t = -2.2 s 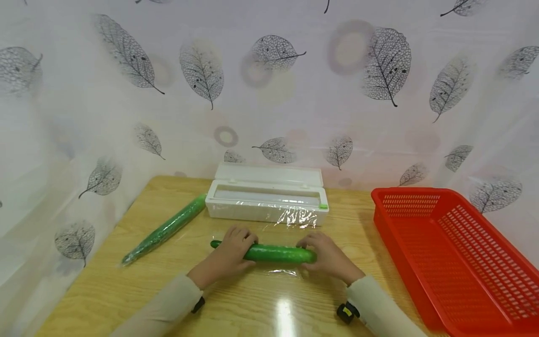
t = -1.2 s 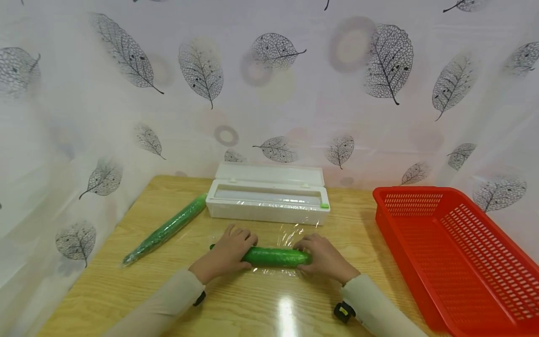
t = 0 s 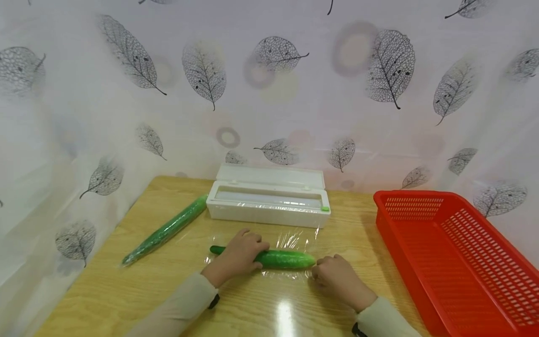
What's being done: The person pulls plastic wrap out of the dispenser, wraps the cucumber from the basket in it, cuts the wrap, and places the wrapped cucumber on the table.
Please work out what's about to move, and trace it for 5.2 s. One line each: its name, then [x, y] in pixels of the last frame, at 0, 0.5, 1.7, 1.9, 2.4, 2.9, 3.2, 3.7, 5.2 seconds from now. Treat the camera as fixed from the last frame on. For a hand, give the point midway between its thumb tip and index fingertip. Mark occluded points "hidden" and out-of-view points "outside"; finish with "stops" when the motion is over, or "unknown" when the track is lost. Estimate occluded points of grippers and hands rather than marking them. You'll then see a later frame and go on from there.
green cucumber: [264, 258] [264, 257] [264, 254] [264, 254] [265, 253] [265, 250] [265, 251] [264, 249] [265, 244]
left hand: [264, 261] [264, 260] [266, 260] [263, 256] [264, 253] [265, 248] [265, 246] [264, 240] [267, 240]
right hand: [319, 282] [318, 280] [317, 263] [316, 262] [315, 254] [317, 245] [298, 252] [289, 252] [286, 248]

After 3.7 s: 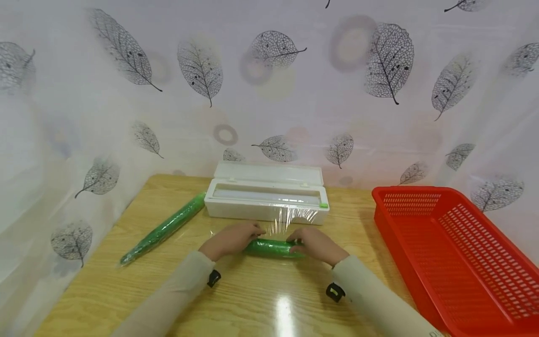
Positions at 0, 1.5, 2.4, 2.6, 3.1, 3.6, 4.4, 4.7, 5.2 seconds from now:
green cucumber: [263, 247] [264, 242] [264, 239] stops
right hand: [288, 249] [284, 245] [284, 241] [284, 242] [302, 233] [296, 239] [286, 235] stops

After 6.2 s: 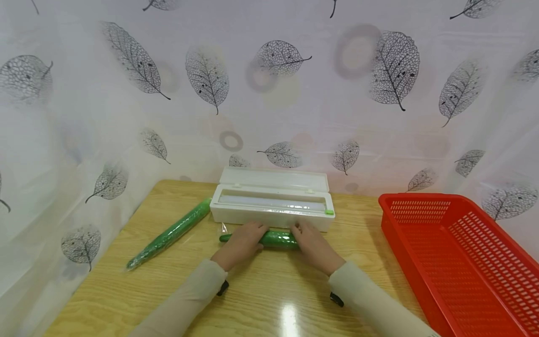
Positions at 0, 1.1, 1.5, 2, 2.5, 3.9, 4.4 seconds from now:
left hand: [266, 239] [261, 231] [262, 229] [262, 229] [261, 228] [260, 233] [260, 234]

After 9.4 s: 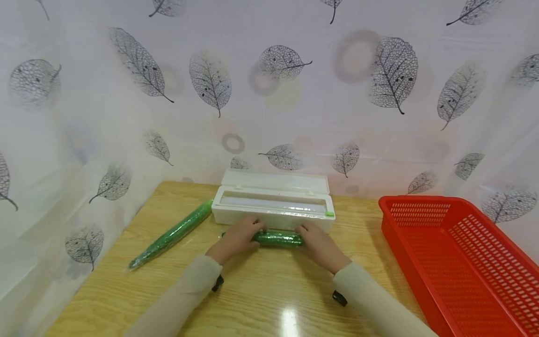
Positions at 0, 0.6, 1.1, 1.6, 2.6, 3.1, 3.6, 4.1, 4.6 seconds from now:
clear plastic wrap sheet: [275, 226] [275, 228] [295, 231] stops
small green cutter slider: [329, 214] [329, 214] [329, 214] [329, 214] [328, 213] [325, 213] [320, 212] [310, 212] [310, 212]
left hand: [263, 241] [265, 242] [297, 219] [325, 213] [325, 213] [322, 214] [315, 213] [309, 212] [310, 213]
right hand: [296, 240] [305, 237] [325, 213] [321, 217] [320, 218] [322, 219] [322, 218] [321, 217] [318, 213]

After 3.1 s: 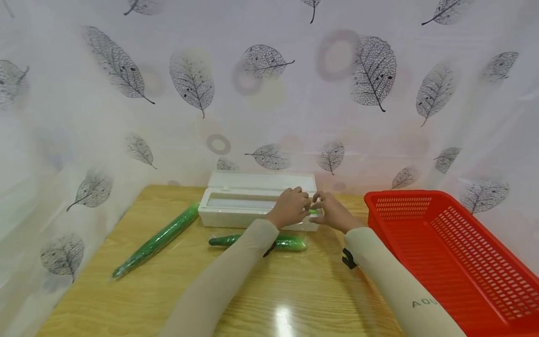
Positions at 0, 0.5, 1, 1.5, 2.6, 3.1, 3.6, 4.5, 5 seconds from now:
small green cutter slider: [312, 212] [307, 210] [298, 211] [298, 211] [264, 209] [259, 209] [235, 208] [209, 207] [203, 207]
left hand: [310, 212] [303, 212] [297, 211] [298, 212] [264, 209] [256, 209] [232, 208] [208, 208] [200, 209]
right hand: [309, 217] [309, 216] [308, 216] [305, 212] [300, 215] stops

